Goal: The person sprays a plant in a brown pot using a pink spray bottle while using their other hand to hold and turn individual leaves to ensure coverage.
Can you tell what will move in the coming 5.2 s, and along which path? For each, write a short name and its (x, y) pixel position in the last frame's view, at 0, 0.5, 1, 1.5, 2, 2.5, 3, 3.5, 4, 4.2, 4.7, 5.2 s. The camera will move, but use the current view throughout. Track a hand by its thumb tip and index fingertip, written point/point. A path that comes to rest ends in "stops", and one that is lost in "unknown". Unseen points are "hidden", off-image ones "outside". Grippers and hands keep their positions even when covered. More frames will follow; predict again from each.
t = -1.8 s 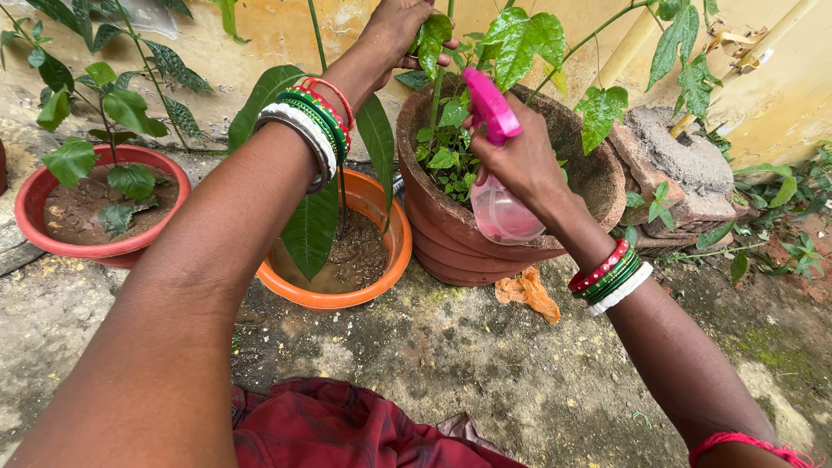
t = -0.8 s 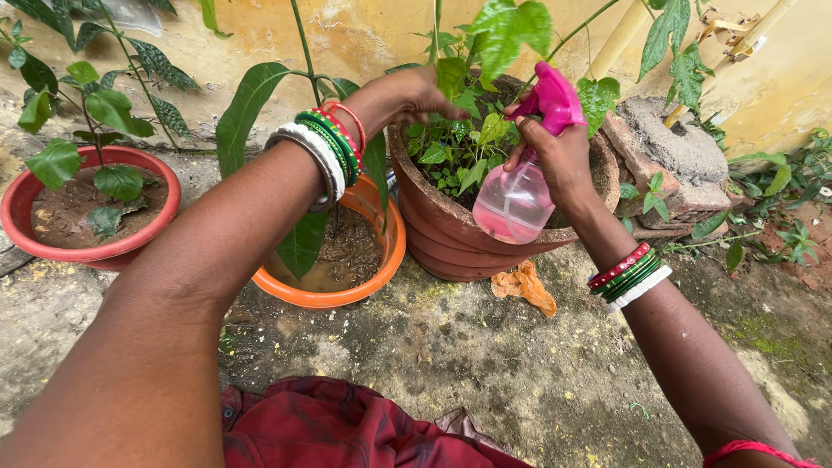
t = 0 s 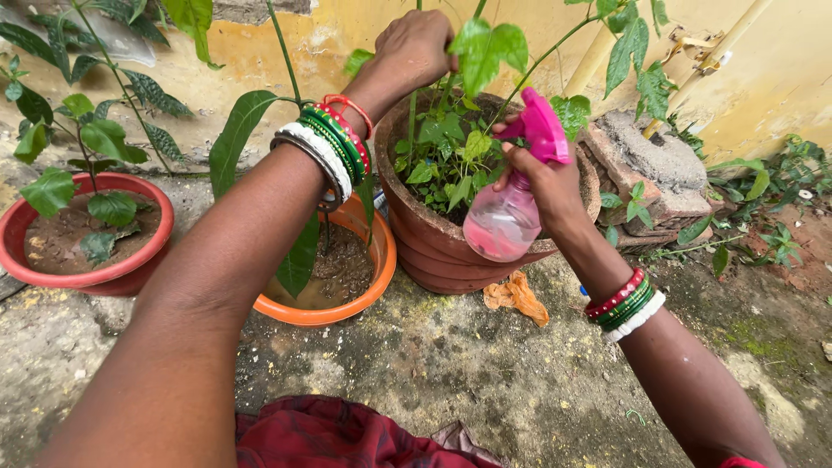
pink spray bottle: (516, 186) (536, 193) (536, 197) (584, 195) (683, 205) (737, 228) (784, 237) (775, 234) (713, 198) (711, 199) (714, 200) (704, 201)
tall plant with lobed leaves: (478, 62) (480, 67) (484, 63) (506, 40) (529, 38) (596, 49) (581, 31) (592, 44) (589, 44) (601, 45) (596, 30) (596, 34)
left hand: (455, 62)/(446, 55) (435, 81)/(430, 87) (476, 3)/outside outside outside (618, 14)/outside outside outside (632, 6)/outside outside outside outside
right hand: (508, 150)/(512, 116) (525, 156)/(528, 126) (523, 160)/(528, 129) (581, 157)/(588, 107) (691, 147)/(695, 105) (750, 173)/(785, 92) (801, 180)/outside (784, 174)/(825, 93) (712, 128)/(727, 67) (711, 132)/(723, 70) (711, 133)/(725, 68) (716, 125)/(705, 97)

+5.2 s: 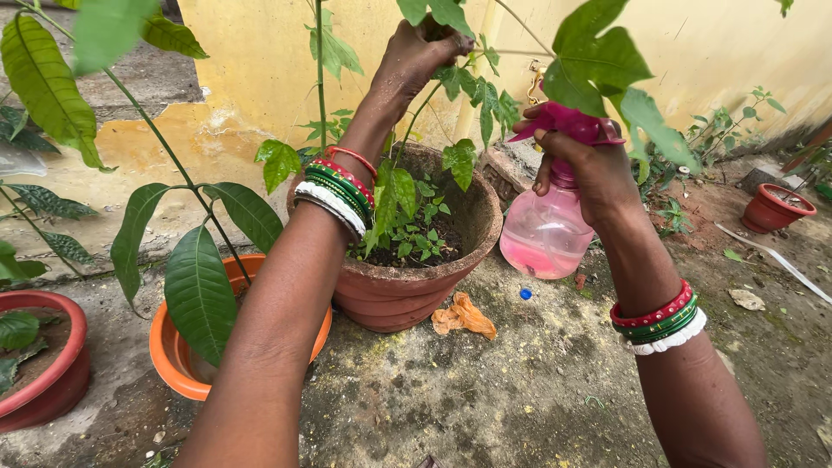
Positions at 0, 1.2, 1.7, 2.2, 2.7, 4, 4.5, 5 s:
pink spray bottle: (555, 195) (549, 177) (547, 177) (537, 187) (476, 185) (532, 240) stops
tall plant with lobed leaves: (445, 81) (448, 91) (448, 96) (433, 93) (388, 107) (403, 118) stops
left hand: (471, 43)/(465, 39) (463, 50)/(459, 72) (469, 58)/(457, 82) (453, 53)/(417, 4) (461, 91)/(459, 103) (421, 116)/(423, 124) stops
right hand: (542, 135)/(530, 115) (540, 123)/(553, 69) (535, 132)/(542, 120) (521, 144)/(518, 117) (455, 131)/(459, 103) (479, 177)/(488, 189) (489, 174)/(493, 165) (484, 174)/(486, 173)

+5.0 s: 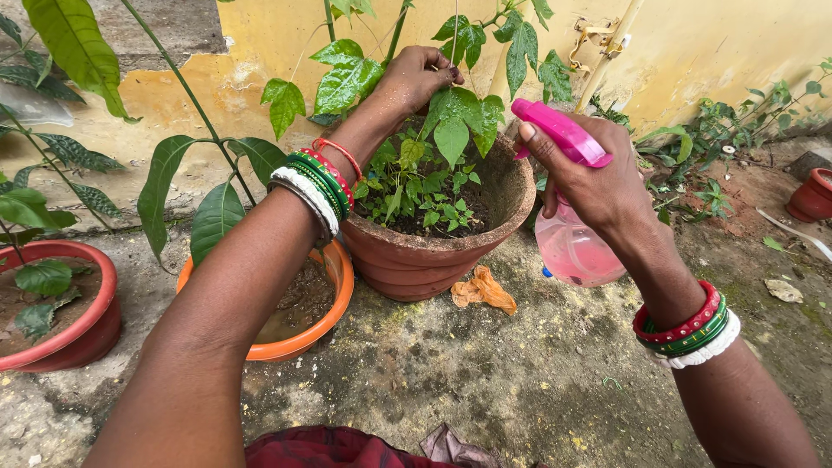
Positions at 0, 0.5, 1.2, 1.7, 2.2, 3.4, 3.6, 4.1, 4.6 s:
pink spray bottle: (572, 208) (569, 206) (563, 208) (568, 207) (577, 209) (562, 216) (562, 223) (552, 225) (552, 224)
tall plant with lobed leaves: (434, 72) (437, 75) (435, 77) (431, 77) (429, 75) (419, 80) stops
left hand: (452, 74)/(456, 81) (462, 73)/(463, 88) (462, 75)/(463, 88) (458, 75)/(460, 86) (455, 72)/(457, 84) (439, 72)/(442, 84) stops
right hand: (526, 132)/(525, 132) (521, 132)/(521, 130) (512, 140)/(511, 139) (518, 137)/(518, 130) (527, 138)/(531, 143) (502, 156)/(506, 151) (497, 164)/(507, 163) (488, 172)/(494, 167) (488, 172)/(494, 167)

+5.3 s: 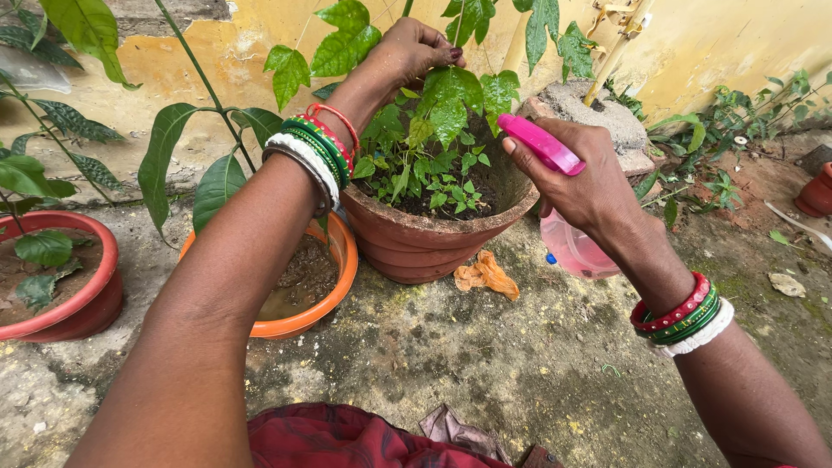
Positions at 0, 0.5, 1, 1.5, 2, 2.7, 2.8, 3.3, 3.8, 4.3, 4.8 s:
pink spray bottle: (568, 207) (570, 204) (575, 199) (580, 192) (569, 190) (565, 197) (568, 195) (570, 208) (578, 199) stops
left hand: (461, 51)/(457, 66) (462, 57)/(457, 66) (451, 52)/(436, 51) (462, 54)/(451, 56) (465, 57)/(452, 61) (463, 56)/(454, 61) (463, 53)/(450, 56) (459, 53)/(447, 53) (458, 52)/(446, 52) (467, 60)/(454, 64) (462, 58)/(448, 63)
right hand: (508, 149)/(510, 130) (513, 144)/(517, 119) (519, 133)/(521, 126) (527, 119)/(533, 109) (512, 125)/(524, 122) (503, 136)/(515, 132) (506, 135)/(523, 135) (501, 157)/(513, 147) (520, 135)/(534, 137) (517, 129)/(535, 130) (523, 129)/(537, 119)

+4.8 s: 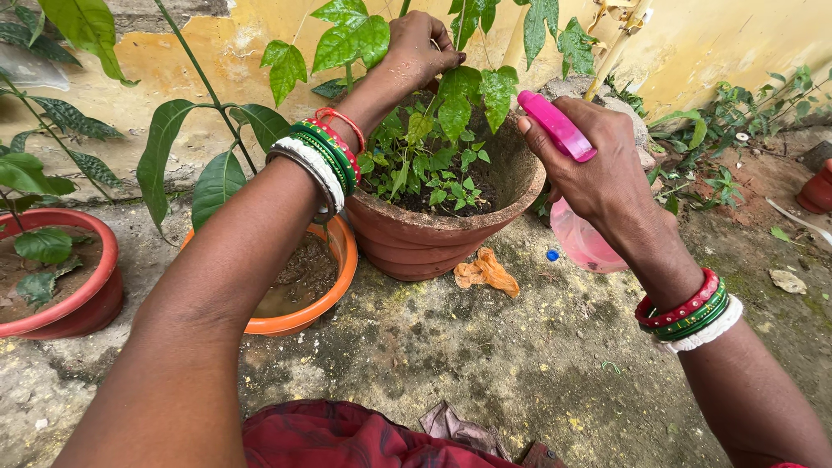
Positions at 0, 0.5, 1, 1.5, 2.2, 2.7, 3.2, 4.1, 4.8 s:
pink spray bottle: (580, 195) (577, 192) (539, 157) (523, 157) (514, 155) (509, 158) (624, 146) (663, 169) (667, 158)
tall plant with lobed leaves: (434, 55) (434, 55) (432, 58) (427, 50) (419, 41) (410, 32) (439, 26) outside (575, 13)
left hand: (461, 54)/(448, 59) (458, 54)/(442, 61) (457, 56)/(447, 59) (439, 38)/(446, 56) (370, 9)/outside outside outside outside (576, 19)/(569, 15)
right hand: (522, 125)/(536, 115) (520, 127)/(532, 119) (547, 81)/(532, 82) (510, 143)/(512, 128) (502, 126)/(508, 91) (502, 129)/(514, 82) (610, 86)/(625, 28) (647, 90)/(646, 42) (661, 67)/(652, 15)

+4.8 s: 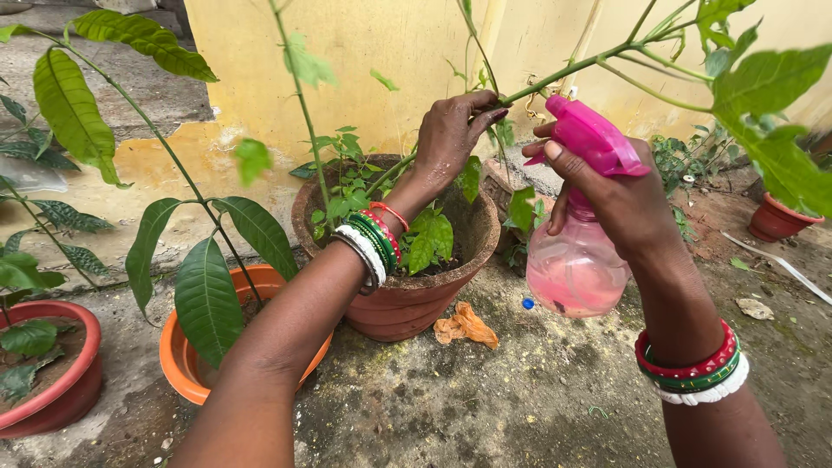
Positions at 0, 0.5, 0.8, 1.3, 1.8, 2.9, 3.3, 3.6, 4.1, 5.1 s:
pink spray bottle: (580, 218) (564, 224) (548, 221) (518, 207) (510, 220) (495, 228) (485, 225) (472, 231) (454, 237) (448, 252)
tall plant with lobed leaves: (501, 107) (478, 94) (451, 94) (411, 102) (403, 109) (395, 123) (382, 123) (372, 127) (373, 133) (371, 139)
left hand: (502, 112)/(497, 108) (478, 95)/(483, 75) (450, 88)/(458, 65) (406, 77)/(418, 70) (397, 79)/(412, 83) (367, 110)/(389, 96) (361, 125)/(377, 101) (367, 123)/(368, 100) (358, 119)/(361, 111) (362, 121)/(345, 115)
right hand: (555, 151)/(547, 112) (526, 162)/(535, 158) (508, 166)/(516, 163) (482, 151)/(488, 144) (468, 166)/(474, 155) (447, 171)/(457, 168) (440, 170)/(448, 163) (422, 181)/(433, 179) (402, 186)/(415, 180) (396, 209)/(402, 197)

